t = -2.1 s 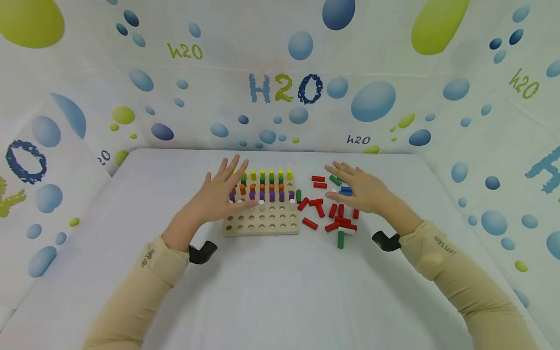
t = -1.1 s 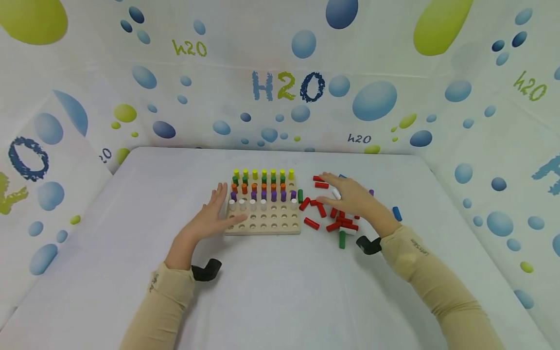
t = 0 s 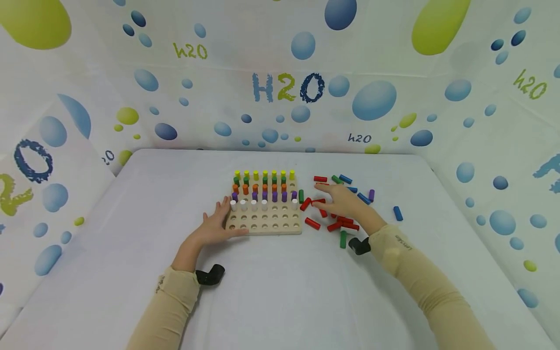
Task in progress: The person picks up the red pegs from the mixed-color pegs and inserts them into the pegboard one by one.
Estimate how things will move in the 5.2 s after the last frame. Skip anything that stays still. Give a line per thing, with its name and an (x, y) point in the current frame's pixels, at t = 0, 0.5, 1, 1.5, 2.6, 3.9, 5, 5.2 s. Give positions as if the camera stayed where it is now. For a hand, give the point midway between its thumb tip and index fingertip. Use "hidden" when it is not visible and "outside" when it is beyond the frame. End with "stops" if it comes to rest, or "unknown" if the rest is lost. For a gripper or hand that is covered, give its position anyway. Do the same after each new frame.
red cylindrical peg: (318, 201) (318, 202) (319, 201) (318, 199) (318, 194) (302, 190) (267, 194) (262, 196)
right hand: (307, 196) (305, 204) (306, 204) (307, 204) (309, 198) (294, 186) (260, 191) (254, 193)

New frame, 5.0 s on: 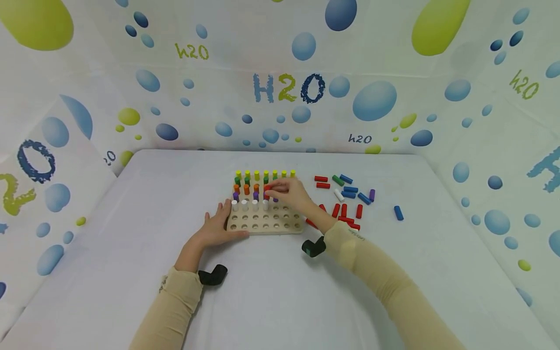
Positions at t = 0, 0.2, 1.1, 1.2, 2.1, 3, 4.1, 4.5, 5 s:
red cylindrical peg: (267, 193) (262, 194) (238, 203) (237, 204) (233, 212) stops
right hand: (259, 189) (254, 191) (230, 200) (229, 202) (224, 210) (224, 214) (237, 209) (250, 205) (274, 202)

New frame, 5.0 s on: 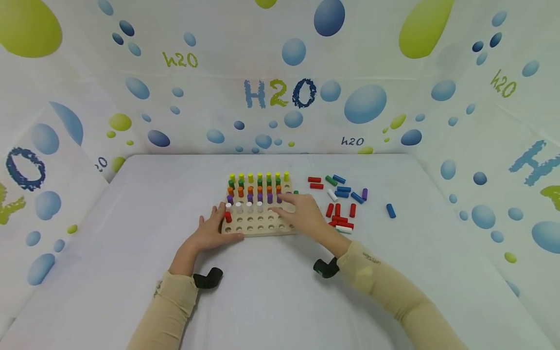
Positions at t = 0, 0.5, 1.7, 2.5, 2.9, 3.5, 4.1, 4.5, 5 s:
right hand: (268, 204) (284, 201) (304, 201) (304, 211) stops

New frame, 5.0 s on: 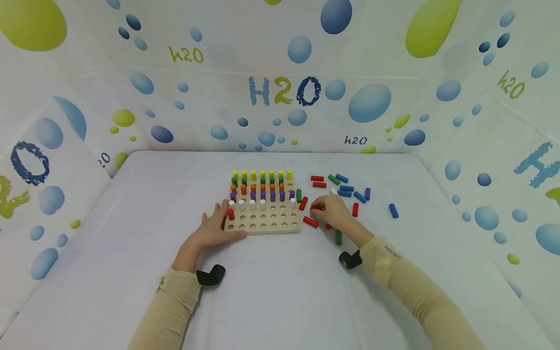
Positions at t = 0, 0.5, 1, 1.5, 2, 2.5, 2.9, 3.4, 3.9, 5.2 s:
red cylindrical peg: (316, 207) (316, 204) (314, 201) (313, 200) (310, 198) (304, 197) (297, 198) (282, 201) (272, 205) (256, 206)
right hand: (303, 210) (306, 203) (307, 196) (305, 195) (303, 194) (298, 191) (289, 193) (275, 196) (265, 202) (248, 202)

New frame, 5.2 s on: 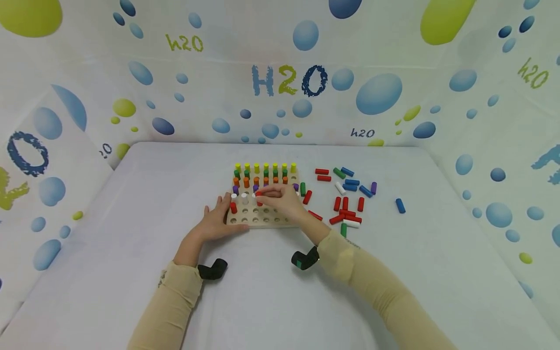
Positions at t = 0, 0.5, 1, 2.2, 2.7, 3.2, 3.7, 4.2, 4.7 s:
red cylindrical peg: (259, 199) (250, 201) (244, 204) (246, 209) stops
right hand: (251, 195) (242, 196) (235, 198) (236, 208) (246, 206) (274, 199) (288, 195) (301, 196) (304, 200)

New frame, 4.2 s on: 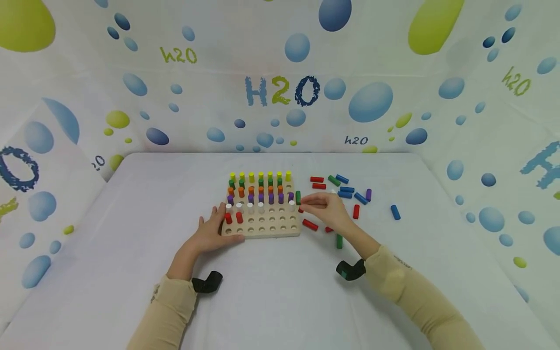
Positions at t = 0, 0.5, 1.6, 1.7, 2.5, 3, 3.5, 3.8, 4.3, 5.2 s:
red cylindrical peg: (310, 225) (310, 225) (307, 221) (307, 220) (308, 222) (307, 219) (304, 211) (299, 210) (282, 210) (259, 212)
right hand: (295, 204) (298, 207) (294, 223) (294, 224) (296, 227) (294, 222) (295, 208) (291, 206) (273, 205) (251, 207)

